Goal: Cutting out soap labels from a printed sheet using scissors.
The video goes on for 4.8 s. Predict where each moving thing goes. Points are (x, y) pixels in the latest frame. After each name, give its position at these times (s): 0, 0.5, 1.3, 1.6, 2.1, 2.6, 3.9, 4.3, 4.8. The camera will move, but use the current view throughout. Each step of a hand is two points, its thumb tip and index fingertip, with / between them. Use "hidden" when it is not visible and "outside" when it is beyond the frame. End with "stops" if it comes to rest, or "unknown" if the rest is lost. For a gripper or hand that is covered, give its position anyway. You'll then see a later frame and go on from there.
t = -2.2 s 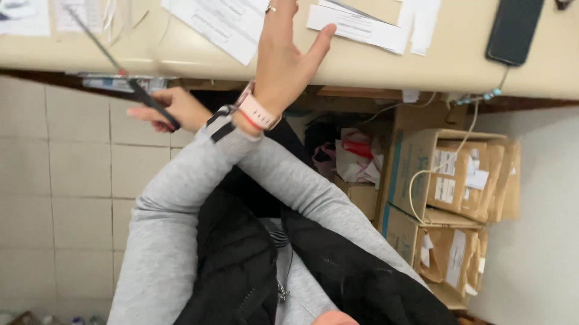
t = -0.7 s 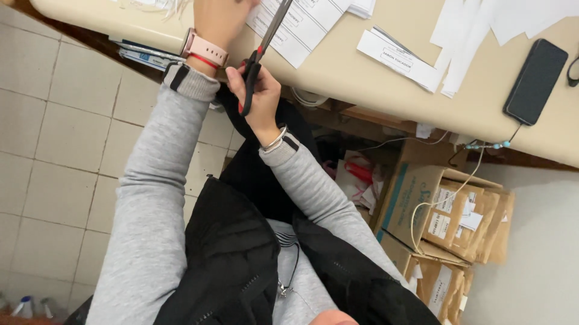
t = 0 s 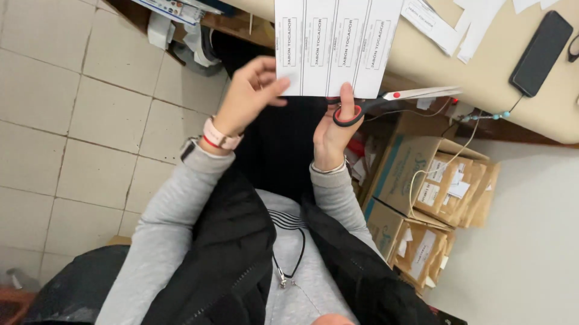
black and red scissors: (394, 96) (313, 143) (302, 128) (303, 128) (304, 129) (305, 130) (308, 137) stops
printed sheet of soap labels: (335, 45) (309, 62) (316, 79) (317, 79) (317, 79) (317, 78) (316, 82) (312, 83) (312, 81)
left hand: (281, 73)/(282, 61) (276, 80)/(279, 81) (281, 98)/(285, 102) (281, 98)/(286, 102) (281, 99)/(286, 103) (282, 100)/(287, 102) (275, 85)/(280, 84) stops
right hand: (348, 86)/(355, 74) (311, 177)/(308, 168) (295, 160)/(301, 153) (296, 160)/(301, 153) (295, 158)/(304, 157) (295, 155)/(305, 158) (301, 164)/(309, 165) stops

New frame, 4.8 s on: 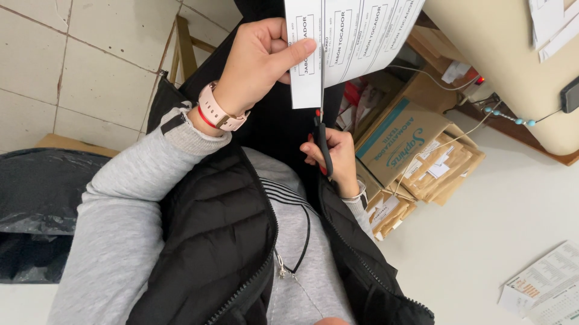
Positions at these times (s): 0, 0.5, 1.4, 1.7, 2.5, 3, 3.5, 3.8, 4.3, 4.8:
printed sheet of soap labels: (349, 42) (351, 42) (357, 42) (356, 41) (344, 52) (344, 52) (342, 53) (336, 63) (333, 63) (331, 66)
left hand: (309, 45)/(311, 44) (312, 51)/(314, 50) (318, 63)/(320, 61) (318, 62)/(318, 62) (318, 45)/(322, 36) (319, 48)/(323, 42) (314, 46)/(320, 39) (317, 55)/(321, 49) (317, 54)/(321, 47) (312, 58)/(316, 51)
right hand: (303, 143)/(311, 146) (304, 147)/(312, 146) (306, 137)/(313, 140) (306, 137)/(314, 140) (307, 144)/(315, 144) (306, 141)/(315, 143) (305, 139)/(315, 142) (307, 139)/(315, 141) (307, 137)/(313, 138) (306, 136)/(309, 132)

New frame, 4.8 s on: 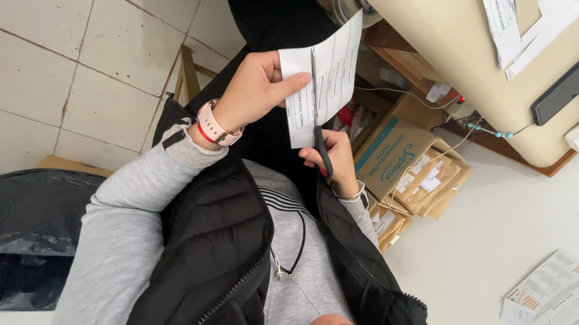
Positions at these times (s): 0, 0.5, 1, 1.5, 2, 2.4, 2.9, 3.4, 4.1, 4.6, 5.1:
black and red scissors: (318, 129) (315, 126) (313, 125) (313, 124) (305, 115) (368, 103) (407, 91) (384, 98) (414, 96) (473, 49) (357, 115)
printed sheet of soap labels: (321, 84) (323, 85) (323, 85) (323, 86) (326, 79) (342, 73) (350, 78) (346, 78) (385, 39) (361, 45) (362, 8)
single soap label strip: hidden hidden hidden hidden (288, 105) (293, 101) (404, 71) (514, 41) stops
left hand: (304, 77)/(308, 72) (296, 57)/(291, 62) (292, 57)/(289, 63) (295, 60)/(291, 66) (287, 56)/(281, 60) (312, 85)/(307, 68) unknown
right hand: (301, 150)/(304, 146) (299, 149)/(302, 146) (298, 150)/(300, 144) (297, 149)/(300, 144) (296, 148)/(303, 149) (325, 137)/(337, 138) (381, 104)/(353, 99) (359, 114)/(335, 105) (368, 94)/(377, 90) (397, 67)/(415, 53) (335, 162)/(332, 133)

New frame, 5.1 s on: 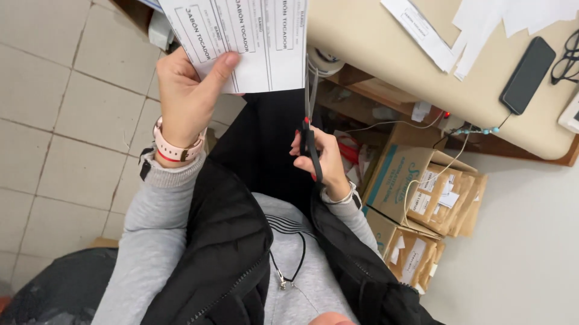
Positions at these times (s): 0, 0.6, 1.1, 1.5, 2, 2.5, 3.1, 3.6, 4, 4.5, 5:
black and red scissors: (307, 121) (306, 118) (306, 116) (307, 115) (307, 115) (306, 113) (304, 112) (305, 111) (315, 119) stops
printed sheet of soap labels: (246, 38) (249, 47) (251, 49) (251, 49) (250, 49) (248, 49) (245, 48) (246, 48) (267, 55) (276, 57) (275, 57)
left hand: (233, 56)/(236, 44) (235, 62)/(236, 52) (237, 65)/(238, 55) (237, 66)/(239, 55) (239, 67)/(239, 54) (237, 66)/(238, 53) (234, 67)/(235, 54) (236, 67)/(236, 54) (256, 83)/(256, 69) (262, 87)/(262, 73) (261, 87)/(262, 72)
right hand: (294, 161)/(296, 143) (296, 165)/(295, 138) (296, 163)/(295, 136) (298, 162)/(295, 135) (297, 163)/(295, 136) (294, 154)/(296, 139) (289, 149)/(297, 144) (288, 143)/(295, 140) (292, 143)/(298, 137) (296, 130)/(298, 126) (295, 126)/(298, 126)

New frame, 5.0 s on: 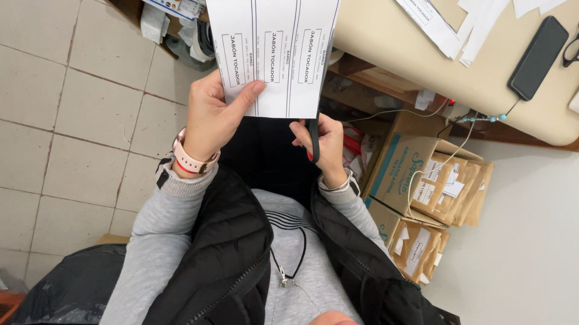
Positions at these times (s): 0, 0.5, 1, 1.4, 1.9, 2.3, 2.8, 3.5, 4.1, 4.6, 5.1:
black and red scissors: (317, 116) (323, 107) (325, 109) (324, 109) (321, 101) outside outside (287, 89) stops
printed sheet of soap labels: (273, 54) (284, 58) (285, 64) (284, 64) (278, 64) outside outside (256, 17) (258, 24) stops
left hand: (259, 85)/(260, 70) (266, 92)/(266, 77) (269, 97)/(270, 84) (269, 96)/(269, 81) (263, 94)/(264, 80) outside outside (237, 26)/outside (242, 35)/(224, 12) stops
right hand: (294, 124)/(297, 124) (298, 122)/(301, 112) (300, 120)/(303, 110) (301, 120)/(302, 111) (296, 108)/(299, 97) outside (257, 27)/(258, 19) (272, 135)/(278, 119) (273, 135)/(280, 120) (273, 132)/(282, 124) (273, 126)/(282, 123)

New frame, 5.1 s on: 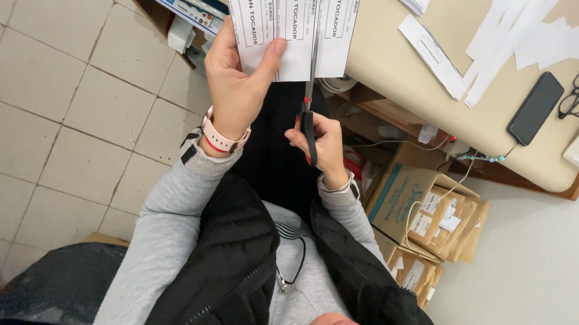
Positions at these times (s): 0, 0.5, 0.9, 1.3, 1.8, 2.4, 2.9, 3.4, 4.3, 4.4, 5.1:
black and red scissors: (307, 100) (306, 100) (310, 98) (317, 111) (316, 112) (310, 123) (314, 123) stops
printed sheet of soap labels: (292, 36) (293, 36) (300, 38) (310, 45) (309, 45) (287, 64) (291, 68) (293, 75) (292, 74) (295, 78) (291, 84)
left hand: (279, 42)/(266, 20) (280, 43)/(267, 18) (284, 53)/(274, 28) (296, 68)/(288, 39) (297, 71)/(291, 41) (287, 38)/(287, 31) (290, 43)/(290, 39) (293, 49)/(289, 49) (293, 52)/(291, 50) (297, 59)/(294, 54) (300, 63)/(299, 54)
right hand: (287, 132)/(295, 130) (287, 130)/(295, 129) (289, 131)/(297, 128) (294, 127)/(299, 126) (293, 124)/(300, 126) (292, 146)/(303, 144) (296, 142)/(302, 138) (293, 137)/(295, 130) (294, 137)/(296, 131) stops

